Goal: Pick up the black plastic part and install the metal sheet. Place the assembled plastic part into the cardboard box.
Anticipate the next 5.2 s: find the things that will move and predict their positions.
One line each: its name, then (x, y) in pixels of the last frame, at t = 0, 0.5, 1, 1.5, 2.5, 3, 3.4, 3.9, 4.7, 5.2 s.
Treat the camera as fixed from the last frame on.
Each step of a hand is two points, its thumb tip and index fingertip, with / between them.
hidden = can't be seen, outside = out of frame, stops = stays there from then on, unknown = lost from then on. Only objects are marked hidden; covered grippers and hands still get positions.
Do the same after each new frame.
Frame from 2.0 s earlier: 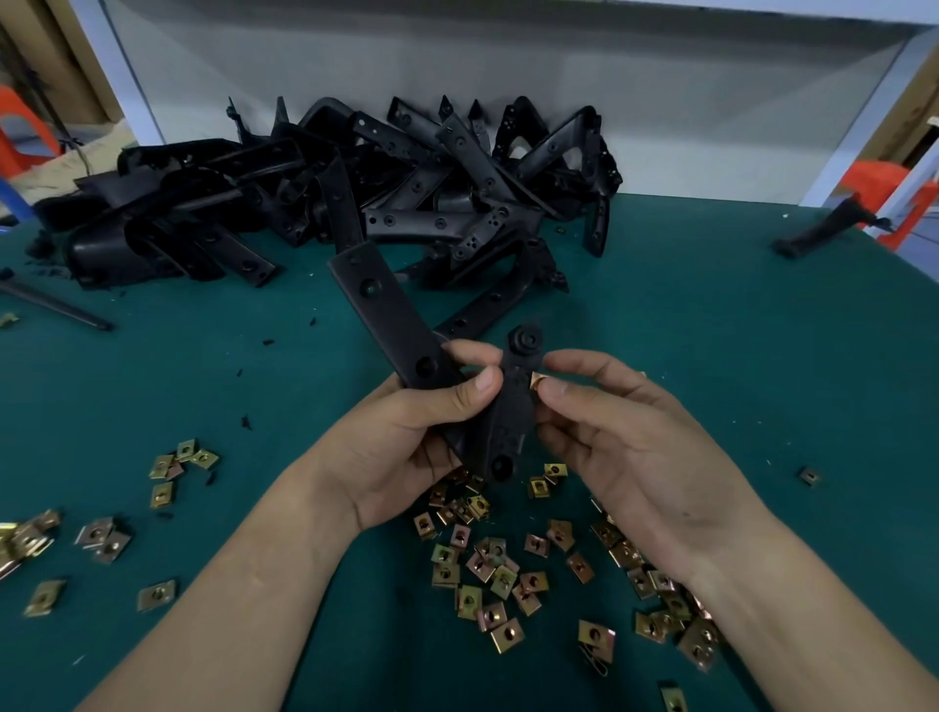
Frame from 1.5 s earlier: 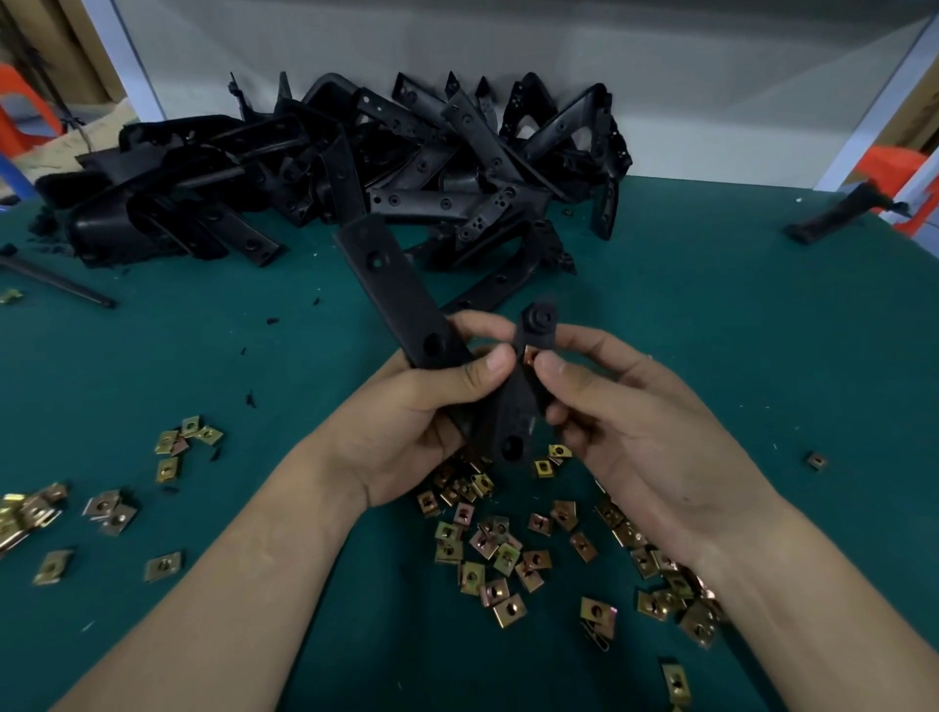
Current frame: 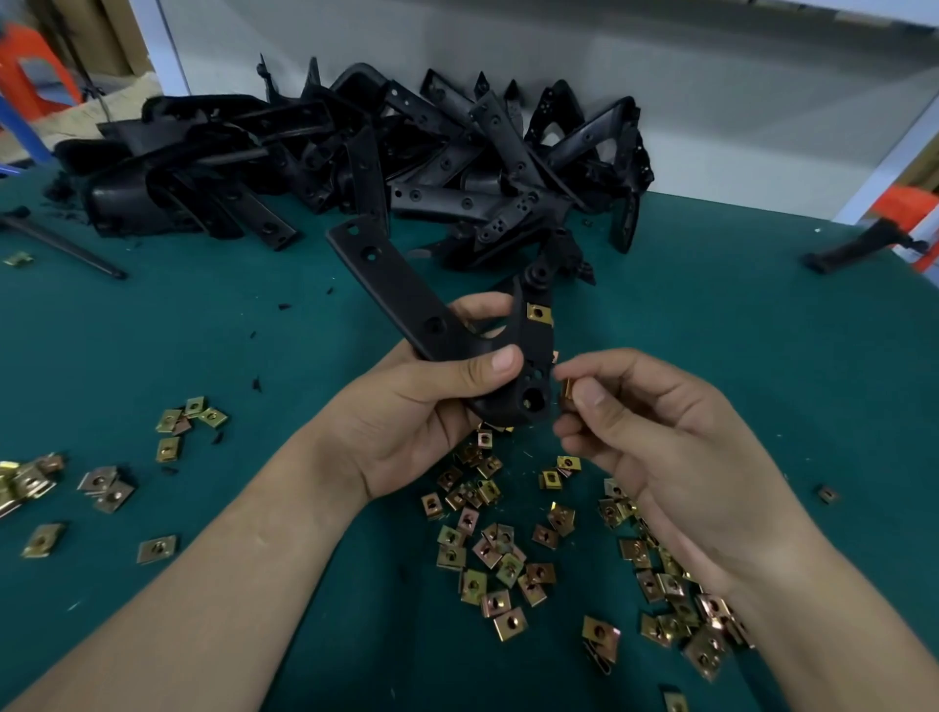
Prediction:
black plastic bracket: (443, 332) (449, 336) (453, 342) (452, 338) (471, 358) (454, 339) (461, 355) (730, 413) outside hidden
brass metal clip: (538, 314) (544, 315) (552, 327) (548, 320) (571, 355) (556, 323) (570, 343) (902, 414) hidden hidden
left hand: (524, 376)/(521, 309) (520, 367)/(523, 312) (529, 382)/(527, 328) (527, 375)/(525, 323) (540, 416)/(531, 360) (533, 375)/(528, 338) (548, 397)/(533, 361) (616, 345)/(577, 291) outside outside
right hand: (585, 399)/(554, 380) (579, 400)/(562, 361) (570, 397)/(570, 363) (577, 399)/(573, 368) (554, 442)/(571, 387) (584, 404)/(562, 360) (571, 385)/(563, 339) (884, 479)/(920, 406) unknown

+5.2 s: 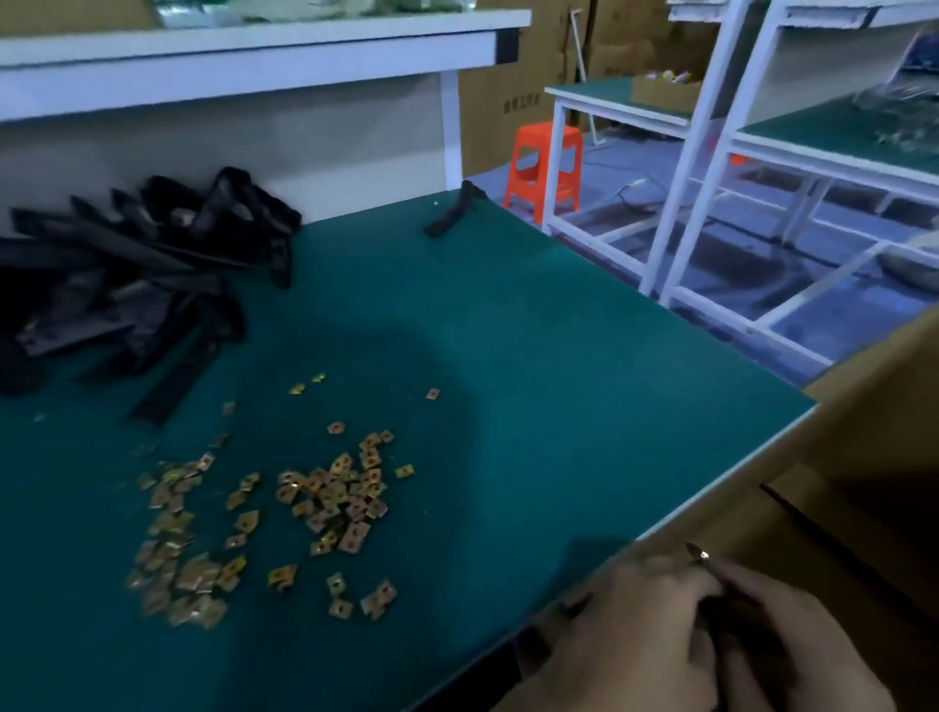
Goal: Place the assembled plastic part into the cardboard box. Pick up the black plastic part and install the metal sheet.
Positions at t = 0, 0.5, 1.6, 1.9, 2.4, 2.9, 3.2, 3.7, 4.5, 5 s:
black plastic bracket: (183, 374) (183, 374) (125, 380) (100, 389) (46, 419) (4, 445) (33, 443) outside (1, 448) (0, 448)
left hand: (692, 618)/(735, 590) (105, 456)/(47, 418) (82, 436)/(85, 421) (30, 434)/(2, 425) outside (36, 419)/(42, 375) (78, 433)/(88, 379) (41, 425)/(65, 405) (63, 418)/(76, 402) (66, 418)/(79, 403)
right hand: (721, 677)/(685, 577) (114, 444)/(130, 368) (115, 418)/(99, 419) (99, 389)/(106, 329) (61, 426)/(43, 389) (79, 422)/(91, 388) (107, 424)/(104, 391) (144, 522)/(148, 501) (88, 605)/(82, 539) (97, 514)/(100, 526)

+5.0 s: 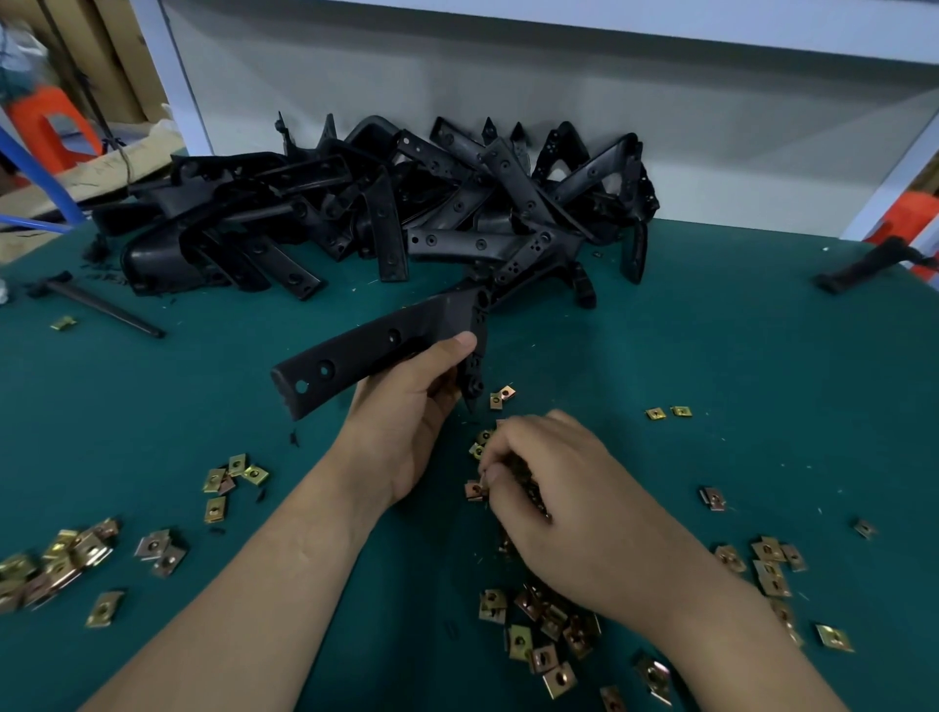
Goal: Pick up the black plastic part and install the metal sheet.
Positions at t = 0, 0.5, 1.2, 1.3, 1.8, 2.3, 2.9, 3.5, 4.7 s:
black plastic bracket: (399, 336) (397, 337) (398, 336) (398, 335) (444, 350) (446, 353) (435, 350) (451, 355) (430, 350)
brass metal clip: hidden hidden (498, 454) (502, 443) (551, 384) hidden hidden hidden (513, 388)
left hand: (473, 339)/(471, 325) (470, 339)/(467, 326) (471, 340)/(469, 327) (471, 340)/(470, 326) (516, 369)/(526, 349) (514, 375)/(537, 363) (503, 366)/(526, 362) (524, 373)/(549, 381) (515, 365)/(509, 395)
right hand: (484, 468)/(483, 484) (480, 467)/(477, 464) (500, 455)/(486, 440) (512, 443)/(489, 423) (552, 394)/(551, 366) (556, 391)/(549, 361) (533, 398)/(526, 372) (528, 399)/(512, 374) (520, 413)/(498, 404)

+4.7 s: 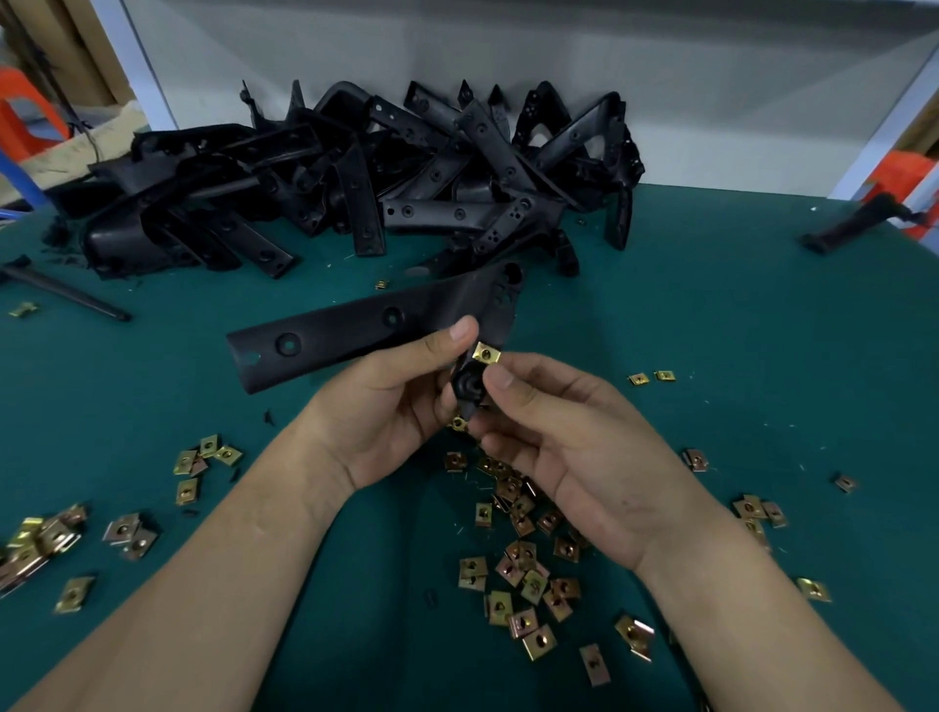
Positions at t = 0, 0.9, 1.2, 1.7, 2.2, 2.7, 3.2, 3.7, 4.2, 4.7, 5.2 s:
black plastic bracket: (398, 317) (367, 308) (369, 308) (387, 311) (407, 319) (404, 313) (416, 335) (414, 330) stops
brass metal clip: (486, 354) (450, 332) (452, 334) (467, 350) (490, 376) (484, 390) (502, 386) (504, 382) (494, 363) (499, 369) (501, 366)
left hand: (485, 329)/(483, 363) (447, 306)/(447, 311) (452, 308)/(445, 310) (468, 322)/(464, 330) (485, 351)/(515, 343) (481, 359)/(507, 356) (498, 370)/(513, 370) (487, 353)/(503, 357) (477, 333)/(493, 327) (483, 348)/(501, 347) (486, 347)/(505, 347)
right hand: (492, 378)/(470, 372) (454, 448)/(442, 437) (475, 422)/(453, 409) (499, 384)/(494, 372) (529, 356)/(517, 334) (526, 360)/(522, 328) (544, 350)/(544, 331) (538, 343)/(548, 335) (541, 353)/(544, 352) (535, 358)/(535, 348) (539, 344)/(539, 334)

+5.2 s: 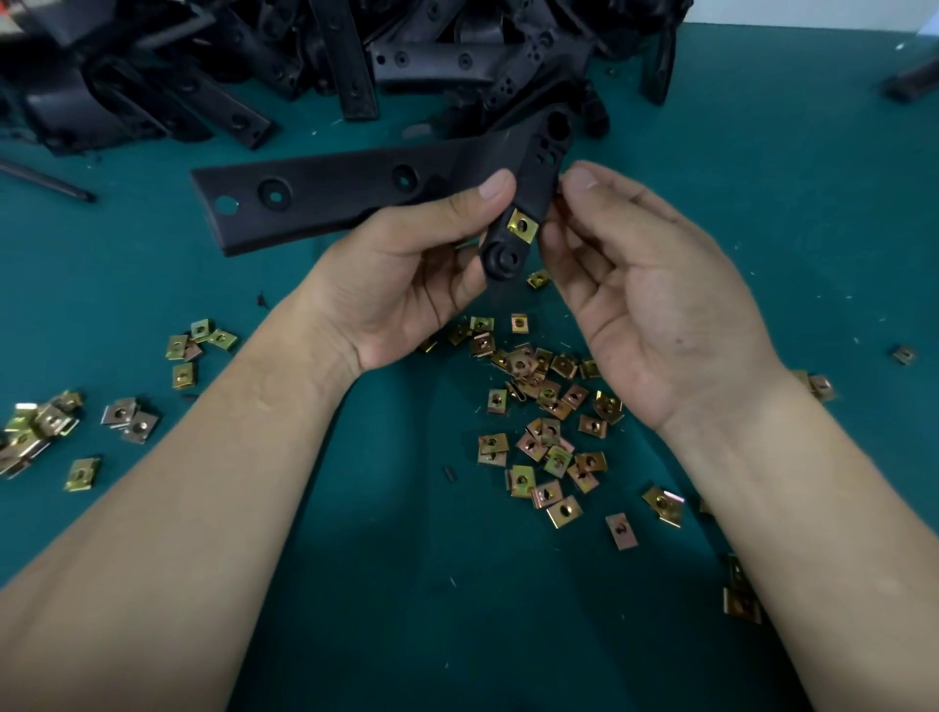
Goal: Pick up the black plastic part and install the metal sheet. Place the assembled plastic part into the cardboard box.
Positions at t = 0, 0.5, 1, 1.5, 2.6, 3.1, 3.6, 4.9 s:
black plastic bracket: (409, 178) (409, 176) (410, 178) (414, 184) (414, 195) (387, 173) (392, 175) (891, 5)
brass metal clip: (522, 226) (524, 234) (524, 230) (527, 237) (522, 255) (501, 209) (507, 209) outside
copper-colored metal clip: hidden (564, 173) hidden hidden (550, 180) (523, 131) (527, 131) outside
left hand: (505, 197)/(526, 205) (504, 202)/(526, 210) (504, 199)/(524, 208) (504, 203)/(525, 216) (501, 218)/(522, 225) (480, 172)/(506, 191) (489, 174)/(513, 192) (654, 96)/(681, 46)
right hand: (569, 193)/(569, 179) (574, 188)/(582, 176) (579, 184)/(580, 171) (574, 186)/(581, 176) (560, 196)/(530, 210) (530, 232)/(508, 192) (535, 205)/(508, 177) outside

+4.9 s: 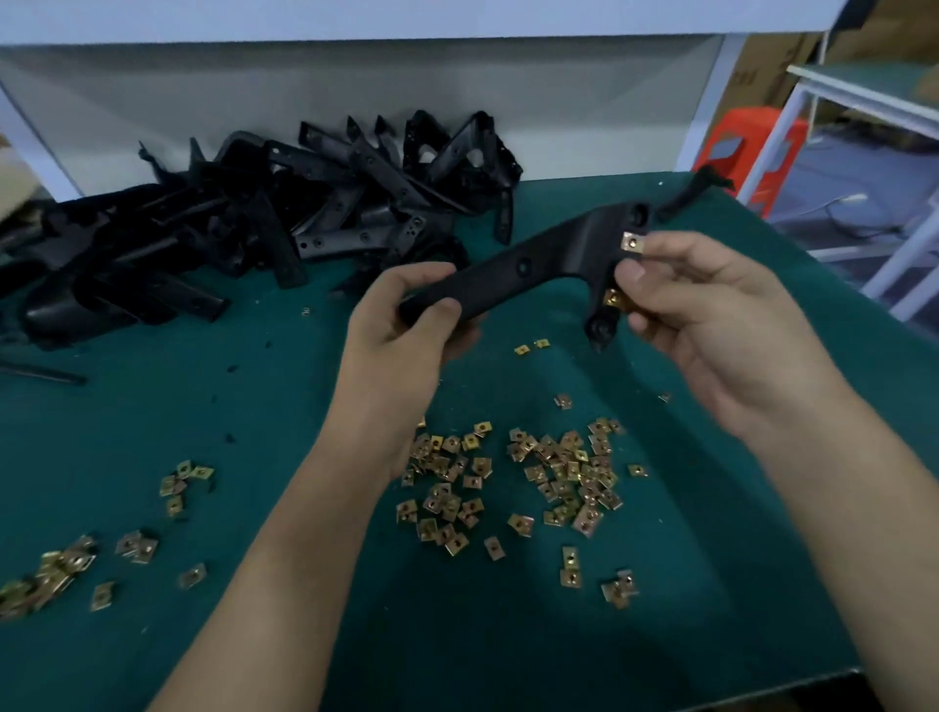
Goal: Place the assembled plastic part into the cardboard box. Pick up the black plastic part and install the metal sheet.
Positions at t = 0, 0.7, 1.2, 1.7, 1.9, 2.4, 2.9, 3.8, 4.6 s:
black plastic bracket: (528, 266) outside hidden hidden hidden hidden hidden hidden hidden
black plastic bracket: hidden hidden hidden hidden hidden hidden hidden (413, 266) (316, 339)
bunch of black plastic brackets: hidden hidden hidden (396, 251) (396, 251) (359, 254) (372, 274) (437, 319) (432, 294)
left hand: (446, 303)/(453, 281) outside outside (331, 364)/(329, 340) (341, 323)/(324, 292) (338, 223)/(267, 186) (340, 245)/(328, 240) (335, 338)/(388, 309) (379, 316)/(399, 305)
right hand: (617, 275)/(628, 249) outside outside (427, 338)/(433, 296) (380, 301)/(401, 255) (360, 215)/(401, 187) (365, 239)/(382, 215) (464, 196)/(458, 230) (430, 330)/(423, 319)

